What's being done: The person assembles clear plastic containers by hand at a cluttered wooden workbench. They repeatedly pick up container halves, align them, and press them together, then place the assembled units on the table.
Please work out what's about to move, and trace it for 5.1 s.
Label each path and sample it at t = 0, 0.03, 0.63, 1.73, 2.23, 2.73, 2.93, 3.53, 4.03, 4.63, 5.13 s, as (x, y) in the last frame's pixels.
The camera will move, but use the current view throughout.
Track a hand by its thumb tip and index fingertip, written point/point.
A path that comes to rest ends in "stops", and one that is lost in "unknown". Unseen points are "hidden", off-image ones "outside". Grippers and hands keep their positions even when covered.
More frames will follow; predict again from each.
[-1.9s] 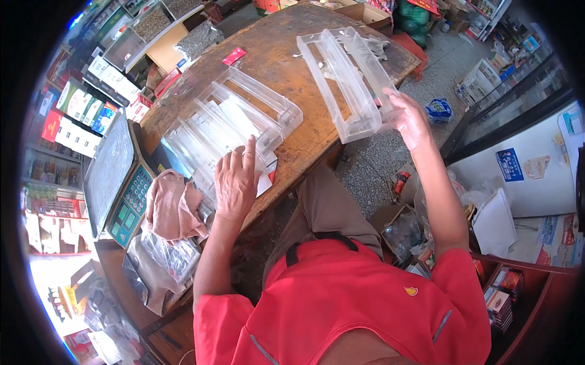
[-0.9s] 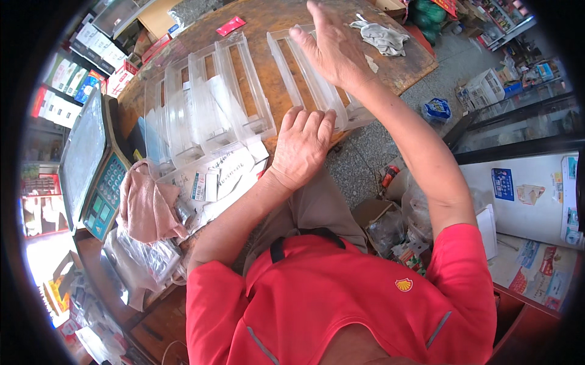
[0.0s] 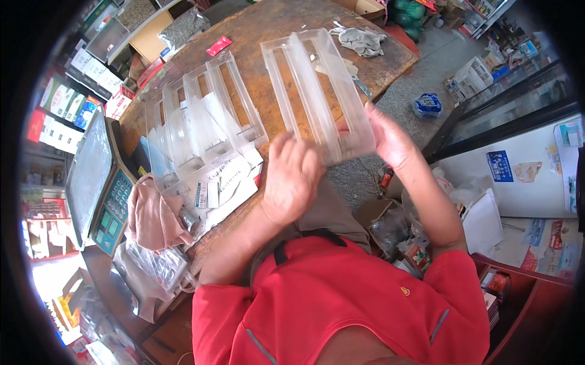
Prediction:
clear plastic two-channel tray: (317, 96) (320, 100) (330, 131) (341, 181) (317, 132) (317, 129) (315, 130) (313, 128) (312, 124) (309, 125) (304, 128)
left hand: (319, 164)/(320, 145) (319, 175)/(322, 156) (326, 193)/(312, 165) (315, 228)/(289, 190) (300, 189)/(311, 164) (297, 198)/(306, 176) (294, 203)/(312, 172) (288, 188)/(299, 179) (288, 188)/(304, 173) (274, 74)/(277, 66) (278, 88)/(286, 87)
right hand: (371, 102)/(351, 111) (363, 110)/(346, 117) (355, 177)/(353, 152) (352, 224)/(347, 216) (337, 157)/(326, 159) (337, 152)/(325, 156) (335, 153)/(323, 156) (333, 149)/(322, 154) (339, 140)/(325, 147) (325, 102)/(339, 116) (318, 63)/(311, 68)

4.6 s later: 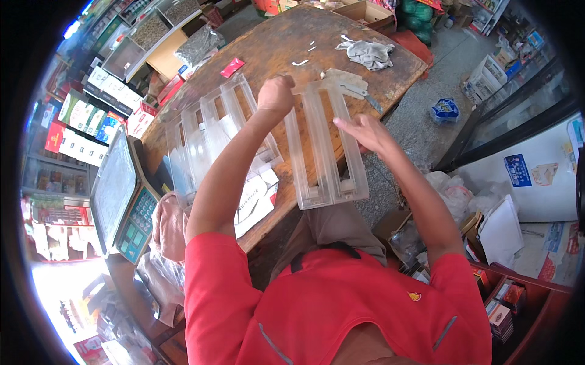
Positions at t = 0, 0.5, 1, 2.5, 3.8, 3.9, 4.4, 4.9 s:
clear plastic two-channel tray: (323, 143) (317, 146) (314, 147) (313, 146) (356, 163) (354, 164) (350, 142) (302, 87)
left hand: (286, 94)/(288, 86) (290, 110)/(297, 108) (295, 127)/(301, 124) (295, 202)/(299, 198) (362, 252)/(342, 208) (361, 254)/(340, 210) (331, 223)/(289, 181) (285, 153)/(278, 138)
right hand: (336, 121)/(351, 133) (326, 82)/(321, 86) (323, 81)/(318, 87) (338, 174)/(328, 176) (409, 186)/(383, 176) (409, 185)/(381, 176) (390, 174)/(384, 170) (333, 121)/(342, 99)

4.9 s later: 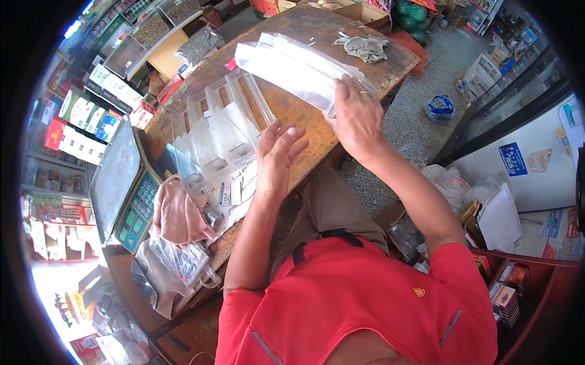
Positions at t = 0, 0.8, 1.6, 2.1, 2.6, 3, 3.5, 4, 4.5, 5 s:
clear plastic two-channel tray: (303, 73) (312, 83) (306, 89) (316, 68) (342, 86) (380, 101) (370, 168) (312, 100) (308, 101) (299, 103)
left hand: (289, 131)/(281, 122) (339, 132)/(333, 103) (331, 137)/(330, 112) (355, 139)/(358, 114) (379, 177)/(403, 156) (424, 169)/(438, 125) (349, 90)/(352, 100) (254, 49)/(259, 55) (325, 146)/(324, 131) (308, 155)/(311, 148)
right hand: (332, 104)/(340, 83) (348, 90)/(360, 83) (341, 115)/(349, 80) (370, 121)/(387, 79) (403, 153)/(424, 108) (458, 141)/(462, 89) (430, 105)/(404, 99) (359, 104)/(356, 106) (338, 85)/(343, 81) (323, 101)/(323, 83)

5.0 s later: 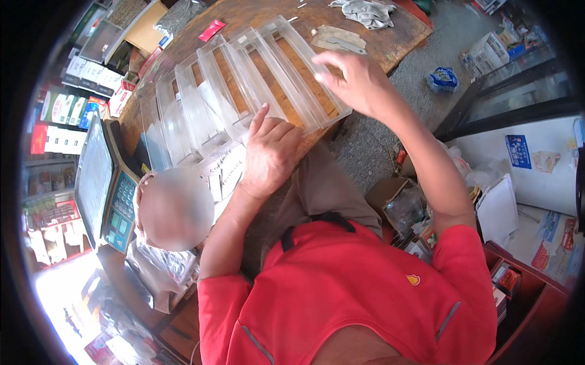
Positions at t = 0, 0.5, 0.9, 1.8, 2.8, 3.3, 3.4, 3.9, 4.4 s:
clear plastic two-channel tray: (285, 78) (292, 88) (302, 108) (332, 172) (315, 197) (315, 200) (315, 201) (317, 198) (320, 207)
left hand: (297, 141)/(301, 133) (285, 153)/(290, 144) (306, 180)/(310, 165) (317, 128)/(323, 109) (310, 167)/(314, 147) (301, 164)/(304, 154) (299, 162)/(303, 154) (303, 158)/(302, 152) (303, 169)/(306, 162)
right hand: (316, 75)/(317, 53) (334, 101)/(336, 79) (348, 138)/(353, 106) (354, 144)/(350, 110) (332, 164)/(330, 141) (327, 163)/(334, 150) (327, 164)/(334, 149) (326, 161)/(334, 147) (328, 172)/(337, 158)

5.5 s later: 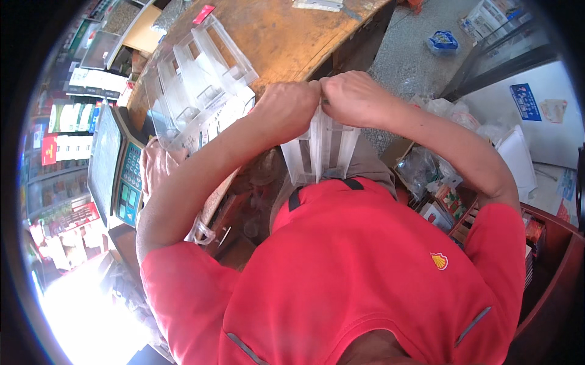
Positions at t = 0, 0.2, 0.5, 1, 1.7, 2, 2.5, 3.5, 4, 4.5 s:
clear plastic two-channel tray: (319, 141) (317, 137) (318, 120) (330, 22) (308, 43) (303, 51) (309, 52) (303, 51) (316, 55) (325, 58)
left hand: (301, 102)/(305, 96) (297, 98)/(303, 91) (323, 59)/(324, 41) (236, 34)/(230, 26) (317, 64)/(299, 60) (299, 82)/(294, 74) (297, 89)/(283, 87) (297, 89)/(268, 73) (259, 25)/(256, 22) (301, 47)/(289, 35)
right hand: (326, 104)/(332, 94) (326, 96)/(333, 89) (346, 65)/(353, 64) (420, 43)/(411, 45) (348, 84)/(332, 97) (375, 55)/(355, 68) (346, 51)/(345, 65) (337, 52)/(335, 67) (291, 8)/outside (285, 12)/outside

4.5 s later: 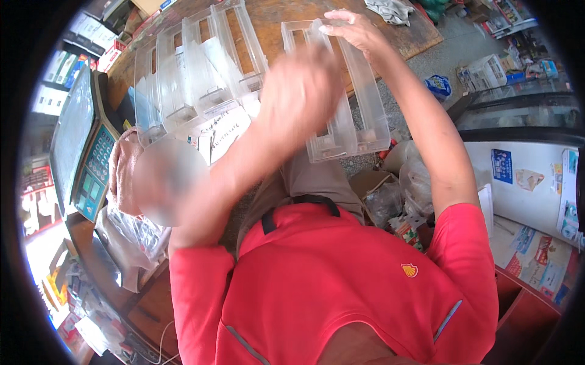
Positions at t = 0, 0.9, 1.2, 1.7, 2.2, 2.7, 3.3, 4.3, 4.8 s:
clear plastic two-channel tray: (340, 91) (327, 82) (324, 83) (326, 80) (347, 102) (370, 53) outside (343, 1) outside
left hand: (336, 85)/(328, 66) (303, 149)/(322, 131) (303, 151)/(313, 136) (307, 147)/(325, 125) (336, 176)/(361, 165) (329, 92)/(342, 38) outside outside outside
right hand: (320, 29)/(325, 15) (359, 114)/(342, 119) (356, 113)/(342, 116) (359, 112)/(345, 115) (397, 127)/(377, 127) (439, 106)/(457, 66) outside outside outside

